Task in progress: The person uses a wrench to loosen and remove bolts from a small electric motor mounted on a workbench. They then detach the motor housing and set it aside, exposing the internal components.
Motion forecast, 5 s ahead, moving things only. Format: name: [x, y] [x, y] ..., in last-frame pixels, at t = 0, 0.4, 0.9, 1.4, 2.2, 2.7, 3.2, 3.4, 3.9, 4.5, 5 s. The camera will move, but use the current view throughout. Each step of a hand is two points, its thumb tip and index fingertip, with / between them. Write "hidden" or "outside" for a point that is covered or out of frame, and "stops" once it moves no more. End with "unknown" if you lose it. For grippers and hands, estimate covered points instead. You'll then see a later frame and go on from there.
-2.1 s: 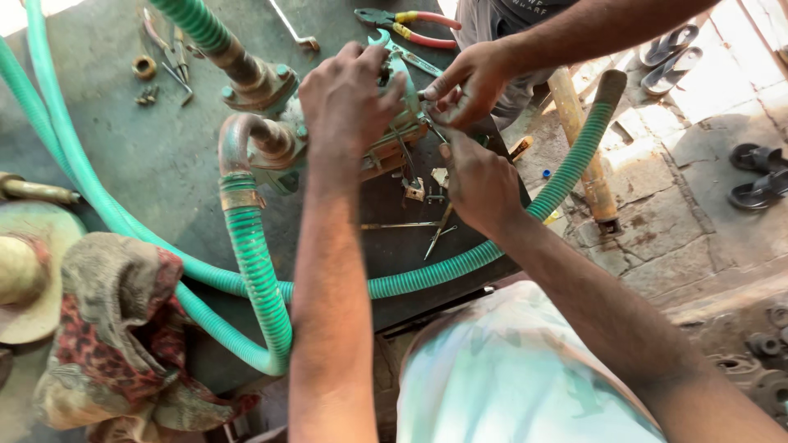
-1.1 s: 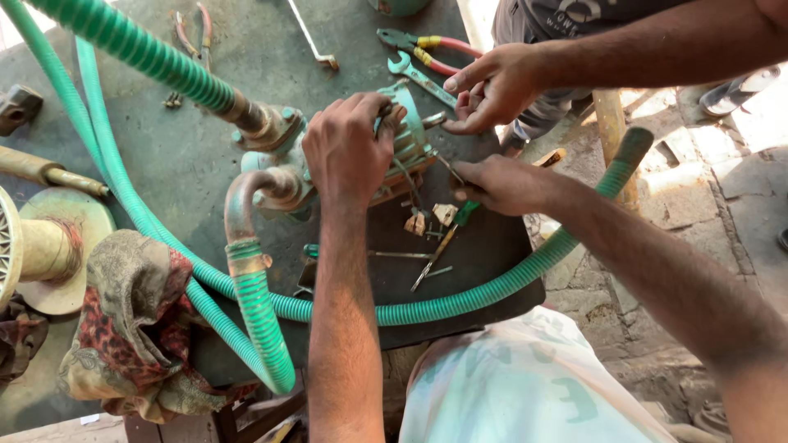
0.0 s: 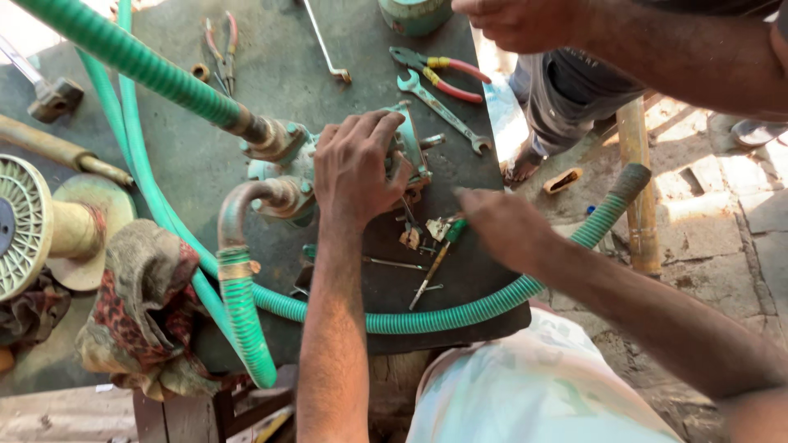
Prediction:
small steel spanner: [435, 138] [431, 108] [400, 95] [408, 113] [421, 143] [414, 114] [408, 85] [404, 93] [405, 96] [422, 134] [430, 124]
left hand: [397, 154]/[396, 114] [383, 136]/[368, 96] [390, 139]/[368, 102] [399, 135]/[380, 113] [393, 131]/[379, 97] [400, 137]/[379, 115] [403, 136]/[380, 120] [403, 134]/[380, 119] [400, 134]/[380, 123] [404, 156]/[384, 132] [401, 152]/[382, 125]
right hand: [476, 213]/[458, 185] [429, 66]/[450, 82] [384, 45]/[410, 45] [395, 73]/[421, 83] [433, 158]/[454, 168] [437, 100]/[447, 96] [402, 20]/[407, 62] [387, 40]/[397, 76] [384, 47]/[398, 79] [443, 168]/[446, 151] [455, 142]/[445, 130]

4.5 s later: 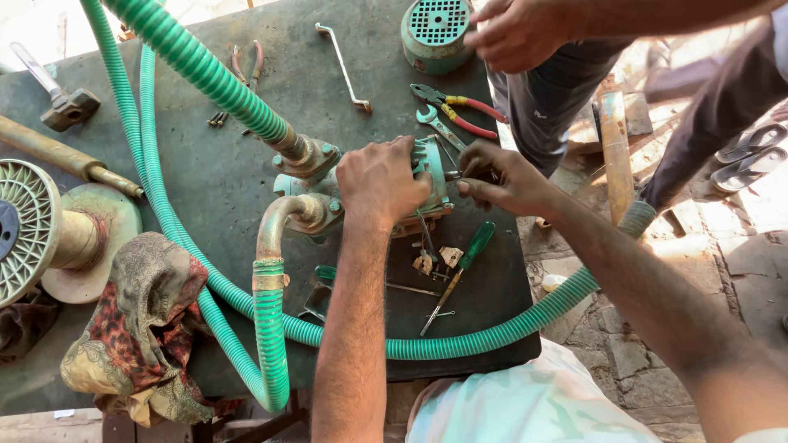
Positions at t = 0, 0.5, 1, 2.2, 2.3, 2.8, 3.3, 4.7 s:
small steel spanner: [448, 155] [453, 146] [429, 93] [480, 300] stops
right hand: [461, 188]/[463, 172] [471, 164]/[460, 151] [481, 100]/[477, 90] [441, 136]/[440, 133] [438, 139]/[439, 124] [436, 131]/[436, 126] [438, 135]/[441, 138] [438, 144]/[438, 135]

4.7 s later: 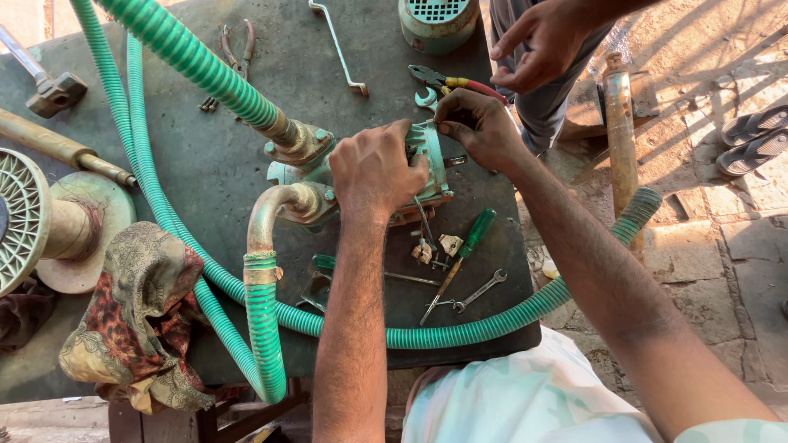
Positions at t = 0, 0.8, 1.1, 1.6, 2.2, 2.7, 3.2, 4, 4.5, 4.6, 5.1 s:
left hand: [416, 156]/[403, 129] [415, 155]/[406, 132] [416, 155]/[406, 124] [414, 156]/[404, 128] [414, 153]/[405, 121] [413, 154]/[404, 124] [414, 152]/[405, 124] [418, 141]/[409, 140] [421, 150]/[406, 143] [419, 150]/[405, 145] [419, 150]/[407, 130]
right hand: [439, 128]/[438, 119] [436, 118]/[454, 96] [432, 122]/[436, 124] [461, 176]/[461, 189] [455, 202]/[455, 188] [452, 198]/[453, 191] [458, 195]/[455, 187] [464, 195]/[459, 181] [461, 198]/[460, 184] [462, 186]/[460, 185] [479, 184]/[476, 182]

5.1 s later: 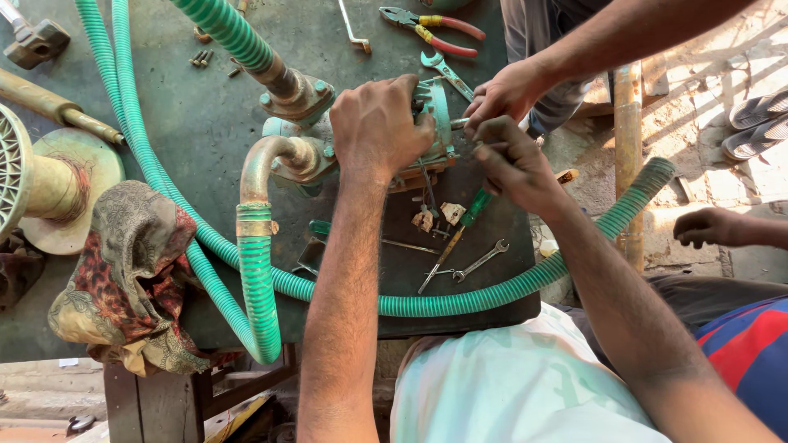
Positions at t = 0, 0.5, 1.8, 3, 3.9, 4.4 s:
small steel spanner: [480, 261] hidden [475, 277] hidden [454, 147] [453, 155]
left hand: [423, 110]/[412, 89] [439, 81]/[426, 73] [415, 102]/[407, 92] [412, 113]/[404, 81] [388, 106]/[383, 101] [391, 106]/[388, 95]
right hand: [484, 150]/[482, 148] [367, 263]/[349, 243] [489, 271]/[480, 261] [455, 143]/[461, 147] [457, 168]/[471, 177] [459, 186]/[471, 190]

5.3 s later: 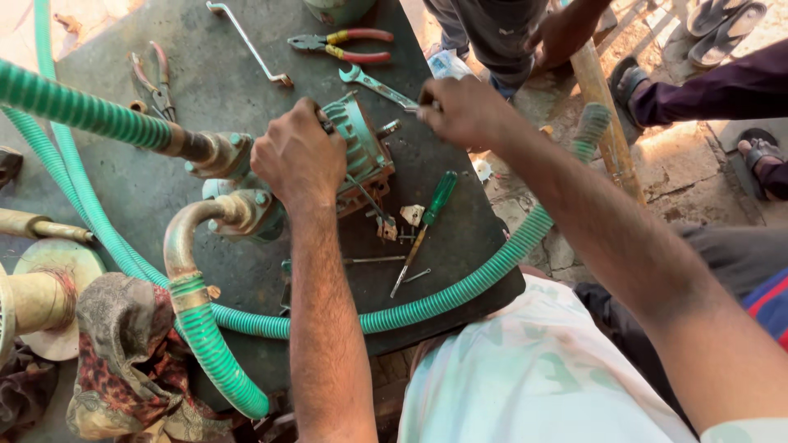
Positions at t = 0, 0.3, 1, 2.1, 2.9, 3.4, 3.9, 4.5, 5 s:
small steel spanner: [394, 131] [393, 122] hidden hidden hidden hidden hidden [421, 134] hidden
right hand: [413, 111]/[422, 103] [383, 96]/[398, 95] [373, 110]/[381, 116] [396, 116]/[425, 132] [421, 105]/[428, 108] [384, 102]/[390, 111] [403, 112]/[409, 126] [431, 129]/[431, 131] [384, 94]/[390, 111]

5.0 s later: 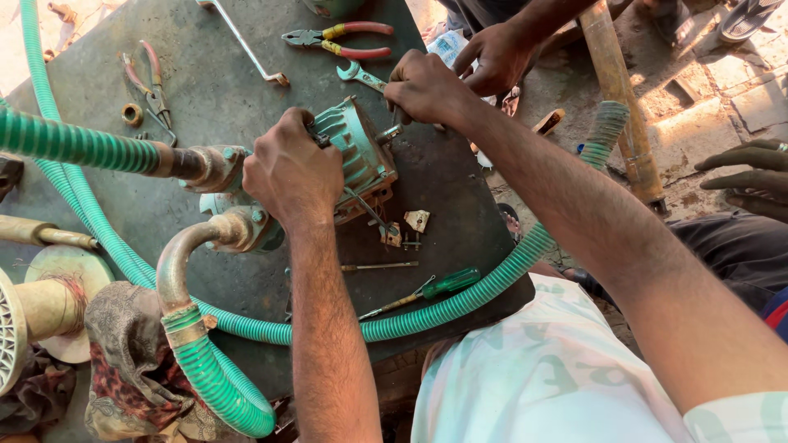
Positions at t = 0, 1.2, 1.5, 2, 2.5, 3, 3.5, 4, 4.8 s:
green electric pump motor: [315, 167] [320, 167] [317, 167] [319, 168] [318, 168] [317, 168] [317, 168] [315, 166] [327, 154]
left hand: [313, 147]/[303, 124] [311, 147]/[302, 122] [311, 149]/[304, 119] [315, 148]/[305, 121] [311, 148]/[304, 122] [314, 147]/[305, 122] [314, 145]/[306, 124] [317, 136]/[312, 129] [321, 86]/[324, 89]
right hand: [385, 90]/[392, 108] [422, 175]/[415, 153] [411, 154]/[408, 148] [412, 159]/[402, 144] [408, 158]/[394, 139] [421, 162]/[396, 139] [403, 155]/[388, 137] [426, 226]/[430, 216] [344, 295]/[334, 281]

